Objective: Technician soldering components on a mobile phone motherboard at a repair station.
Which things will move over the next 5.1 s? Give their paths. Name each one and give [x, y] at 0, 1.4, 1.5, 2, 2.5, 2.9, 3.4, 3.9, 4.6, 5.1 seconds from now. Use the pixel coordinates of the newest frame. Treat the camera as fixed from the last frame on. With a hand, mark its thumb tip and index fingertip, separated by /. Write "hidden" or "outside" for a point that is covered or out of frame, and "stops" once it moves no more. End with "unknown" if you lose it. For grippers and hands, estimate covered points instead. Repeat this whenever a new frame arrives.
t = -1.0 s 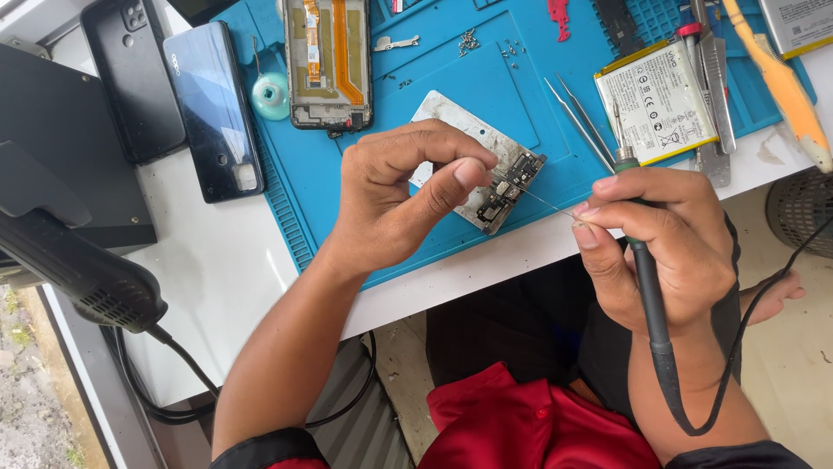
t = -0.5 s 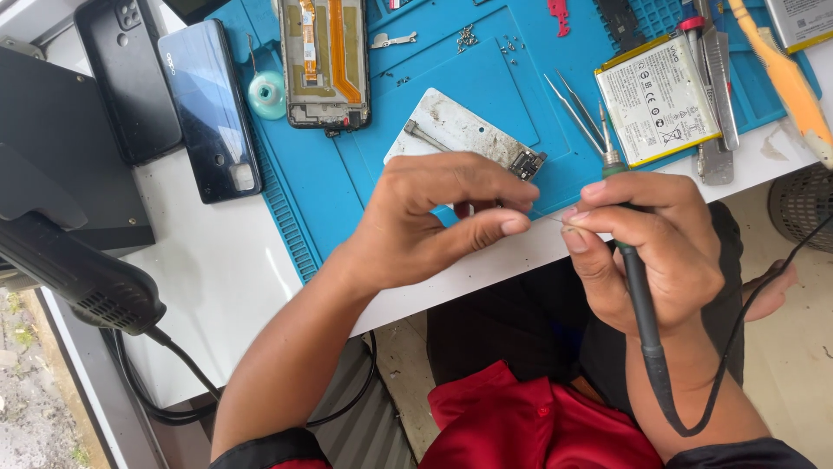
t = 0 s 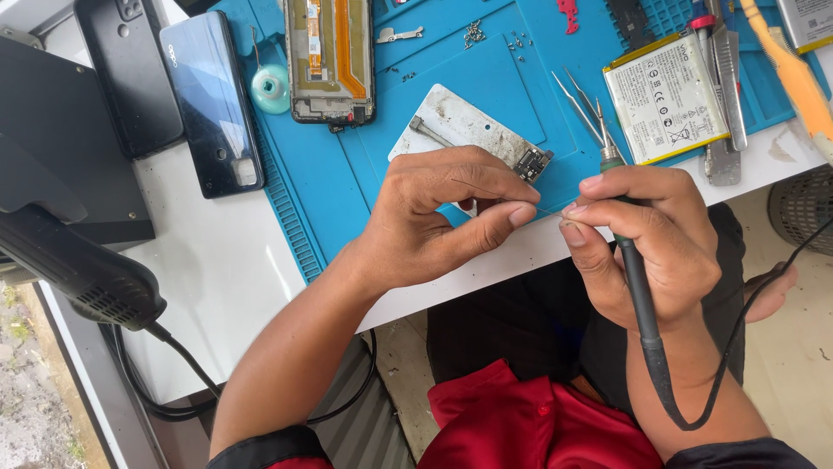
soldering iron with green grip: [629, 250] [654, 249] [647, 251] [632, 253] [649, 243] [643, 262] [649, 276] stops
thin wire strand: [551, 214] [556, 198] [554, 205] [554, 222] [539, 195] [523, 183] [518, 173] stops
left hand: [529, 213]/[536, 201] [485, 187]/[495, 135] [521, 220]/[529, 171] [535, 235]/[546, 210] [522, 198]/[528, 186] [509, 177]/[510, 167] [500, 164]/[505, 163] [505, 163]/[505, 162] stops
right hand: [573, 220]/[577, 210] [603, 221]/[605, 210] [595, 222]/[599, 211] [577, 228]/[580, 220] [610, 214]/[603, 197] [604, 225]/[622, 214] [601, 235]/[621, 231] [592, 239]/[618, 237] [592, 245]/[613, 240] [588, 245]/[611, 237]

